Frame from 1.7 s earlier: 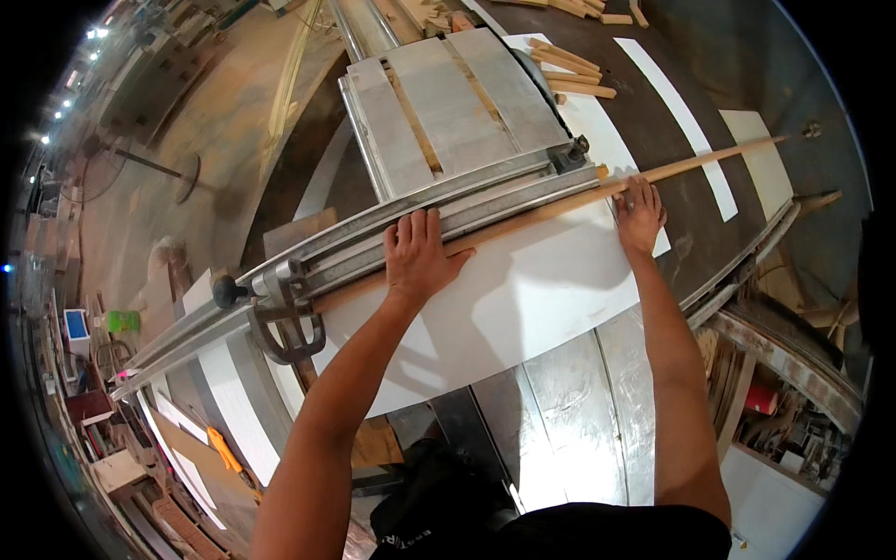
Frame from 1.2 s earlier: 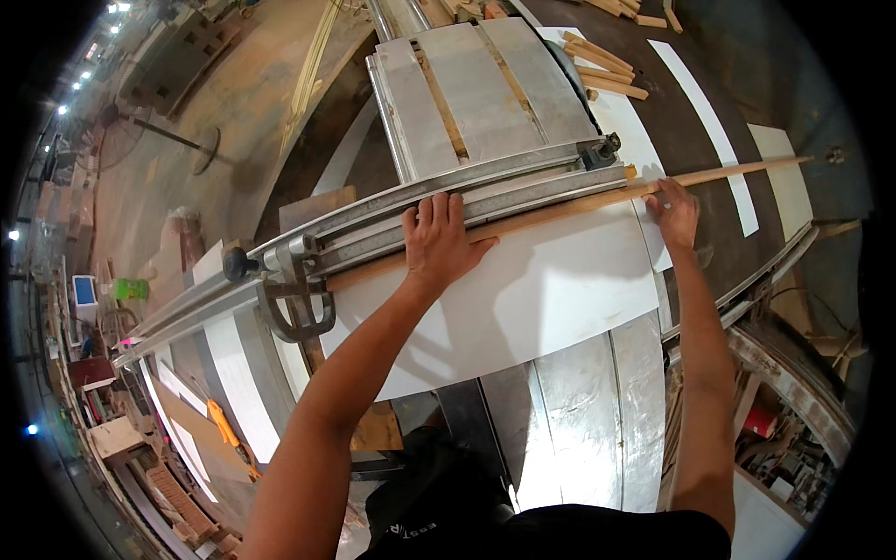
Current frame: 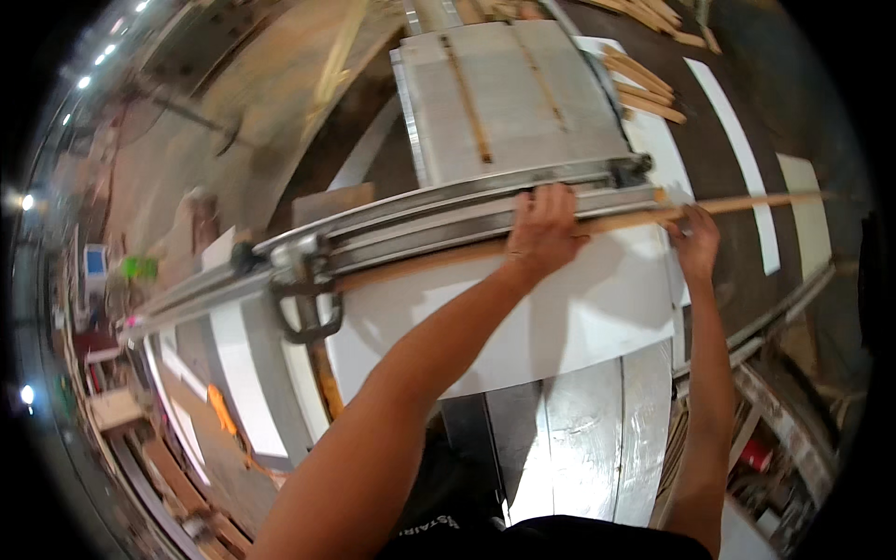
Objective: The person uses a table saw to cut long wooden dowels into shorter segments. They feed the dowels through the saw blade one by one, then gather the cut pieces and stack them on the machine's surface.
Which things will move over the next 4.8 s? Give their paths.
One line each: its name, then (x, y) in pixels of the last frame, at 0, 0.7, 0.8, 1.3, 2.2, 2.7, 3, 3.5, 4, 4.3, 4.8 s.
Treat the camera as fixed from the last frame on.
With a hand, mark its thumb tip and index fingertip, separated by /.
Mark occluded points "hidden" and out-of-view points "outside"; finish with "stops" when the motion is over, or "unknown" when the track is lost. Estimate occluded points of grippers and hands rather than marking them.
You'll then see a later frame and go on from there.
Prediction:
long wooden dowel: (630, 220) (663, 210) (662, 208) (663, 209) (664, 209) (663, 207) (662, 207) (661, 205) (666, 202) (663, 202) (759, 237)
sliding saw table with metal fence: (490, 224) (527, 212) (528, 211) (528, 212) (530, 210) (526, 208) (527, 207) (528, 204) (527, 202) stops
left hand: (587, 240)/(565, 200) (575, 236)/(557, 189) (576, 235)/(557, 188) (574, 236)/(554, 187) (574, 235)/(551, 186) (574, 235)/(548, 186) (574, 236)/(548, 186) (573, 233)/(549, 185) stops
right hand: (675, 225)/(687, 206) (700, 212)/(711, 191) stops

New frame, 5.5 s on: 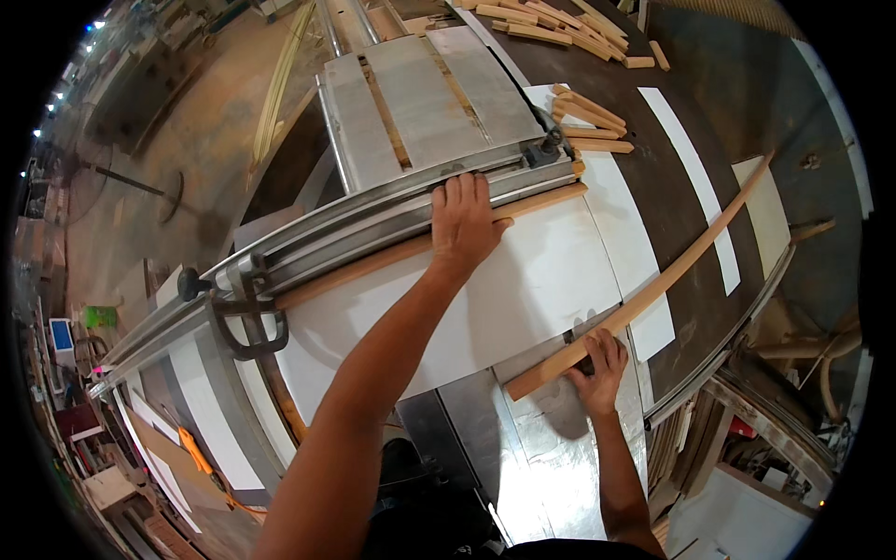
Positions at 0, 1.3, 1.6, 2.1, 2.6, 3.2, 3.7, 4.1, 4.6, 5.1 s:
long wooden dowel: (672, 274) (679, 274) (689, 294) (656, 296) (616, 256) (566, 239) (567, 220) (526, 223) (516, 231) (562, 210)
cut wooden dowel segment: (431, 242) (453, 288) (464, 306) (469, 387) (491, 390) stops
sliding saw table with metal fence: (420, 218) (415, 225) (415, 225) (415, 225) (415, 225) (415, 225) (415, 225) (410, 228) (400, 234) (438, 223)
left hand: (509, 224)/(480, 183) (405, 305)/(409, 284) (418, 347)/(424, 321) (435, 419)/(420, 375) (421, 335)/(424, 317) (431, 277)/(413, 224) (450, 265)/(434, 211) (457, 256)/(438, 209) (458, 256)/(442, 211) (513, 238)/(484, 191)
right hand: (565, 371)/(586, 340) (546, 373)/(567, 345) (557, 392)/(575, 365) (495, 384)/(517, 356) (457, 335)/(466, 307) (528, 259)/(542, 245) (622, 228)/(632, 200) (642, 201)/(648, 182) (642, 201)/(646, 182) (631, 202)/(640, 181)

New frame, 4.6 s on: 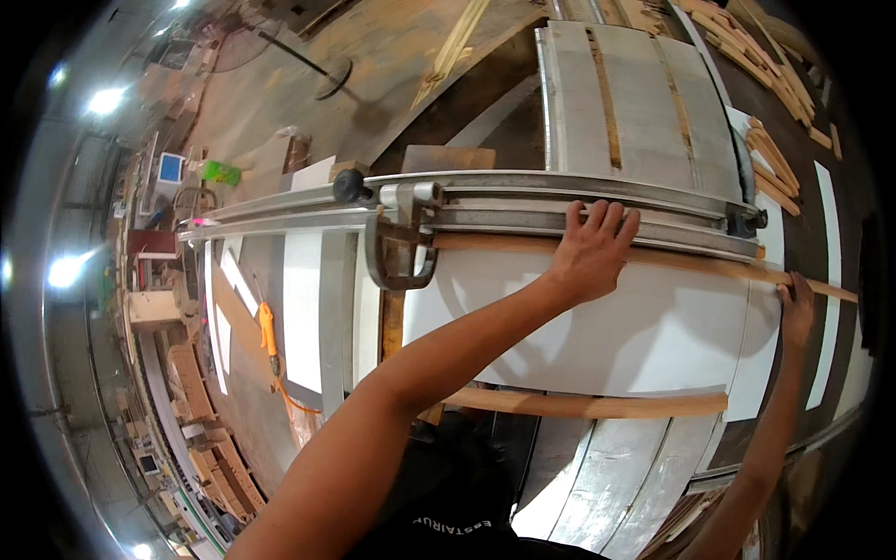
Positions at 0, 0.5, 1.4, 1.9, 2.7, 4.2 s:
long wooden dowel: (679, 262) (727, 264) (728, 260) (734, 262) (726, 258) (813, 335)
sliding saw table with metal fence: (588, 220) (625, 226) (624, 224) (621, 222) (621, 221) (612, 217)
left hand: (626, 264)/(632, 215) (680, 271)/(675, 213) (674, 266)/(672, 210) stops

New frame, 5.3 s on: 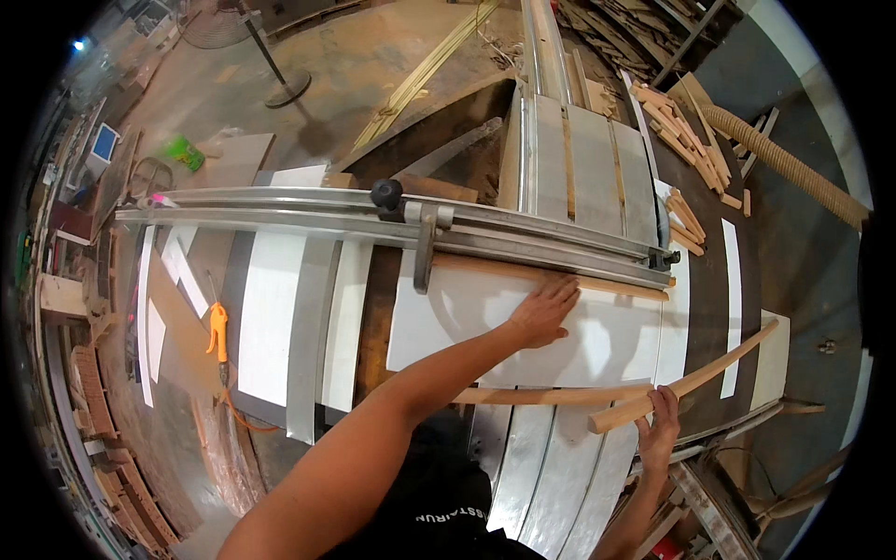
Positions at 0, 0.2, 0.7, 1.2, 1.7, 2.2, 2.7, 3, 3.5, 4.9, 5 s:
long wooden dowel: (693, 381) (688, 398) (696, 400) (650, 328) (630, 311) (614, 293) (616, 287) (626, 291) (620, 286) (629, 282) (628, 282)
cut wooden dowel segment: (557, 279) (560, 275) (551, 323) (527, 379) (535, 389) stops
left hand: (570, 332)/(579, 290) (556, 337)/(562, 288) (554, 374)/(554, 322) (513, 398)/(532, 365) (547, 310)/(559, 254) (544, 282)/(564, 245) (576, 285)/(586, 244) (603, 292)/(618, 255) (612, 294)/(618, 253) (611, 285)/(617, 244) (611, 286)/(617, 244)
right hand: (636, 419)/(654, 394) (628, 430)/(647, 406) (636, 432)/(659, 408) (533, 319)/(550, 306) (675, 331)/(684, 313) (684, 315)/(698, 304) (672, 306)/(688, 297) (676, 308)/(694, 300) (672, 304)/(688, 296) (692, 300)/(702, 289) (692, 299)/(702, 289)

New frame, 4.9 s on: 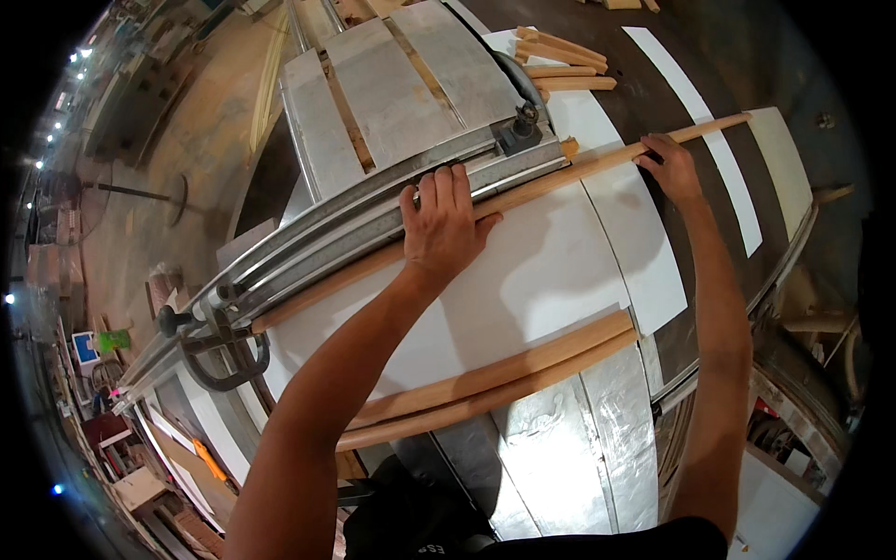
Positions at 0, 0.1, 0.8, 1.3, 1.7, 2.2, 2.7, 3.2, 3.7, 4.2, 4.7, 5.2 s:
long wooden dowel: (525, 193) (523, 193) (523, 192) (524, 193) (525, 193) (671, 138) (680, 157) (696, 194) (706, 242) (678, 358) (589, 329) (517, 309)
cut wooden dowel segment: hidden hidden hidden hidden hidden (417, 249) (414, 247) (412, 243) (423, 239) (437, 243) (477, 351) (469, 360)
sliding saw table with metal fence: (402, 220) (401, 220) (397, 220) (399, 218) (400, 220) (403, 218) (396, 215) (392, 217) (381, 223) (377, 240) stops
left hand: (492, 219)/(456, 167) (492, 219)/(454, 167) (492, 216)/(454, 169) (493, 217)/(456, 168) (494, 219)/(456, 169) (494, 219)/(457, 170) (489, 216)/(454, 168) (484, 213)/(453, 164) (494, 214)/(462, 163) (456, 302)/(439, 258) (469, 422)/(461, 379) (355, 359)/(340, 347)
right hand: (639, 158)/(644, 136) (638, 158)/(643, 136) (634, 159)/(643, 135) (635, 159)/(644, 135) (636, 160)/(645, 137) (636, 161)/(644, 137) (649, 179)/(659, 153) (665, 225)/(675, 195) (675, 273)/(686, 240) (626, 387)/(650, 355) (505, 347)/(535, 312) (424, 335)/(439, 308)

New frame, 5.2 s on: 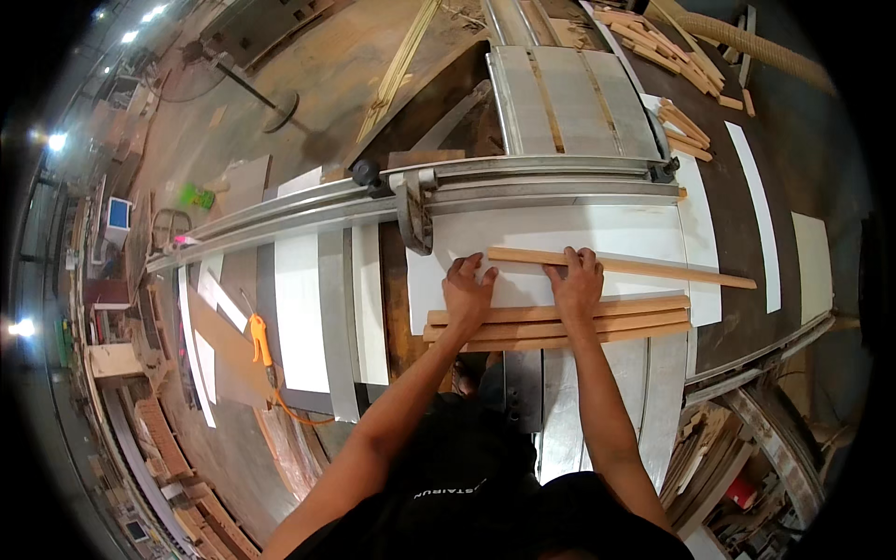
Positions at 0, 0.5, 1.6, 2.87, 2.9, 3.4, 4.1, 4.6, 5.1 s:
long wooden dowel: (623, 266) (624, 264) (612, 241) (643, 247) (634, 245) (588, 221) (588, 207) (593, 204) (595, 205)
left hand: (492, 268)/(478, 256) (502, 257)/(494, 263) (527, 251)/(529, 240) (606, 275)/(605, 259) (592, 268)/(593, 254) (502, 238)/(504, 214) (551, 216)/(542, 172) (573, 216)/(558, 170) (566, 215)/(552, 170)
right hand: (549, 268)/(568, 250) (555, 268)/(573, 250) (610, 250)/(626, 230) (662, 253)/(680, 230) (657, 254)/(675, 231) (597, 218)/(619, 223) (615, 204)/(624, 206) (607, 204)/(622, 209) (629, 199)/(646, 206)

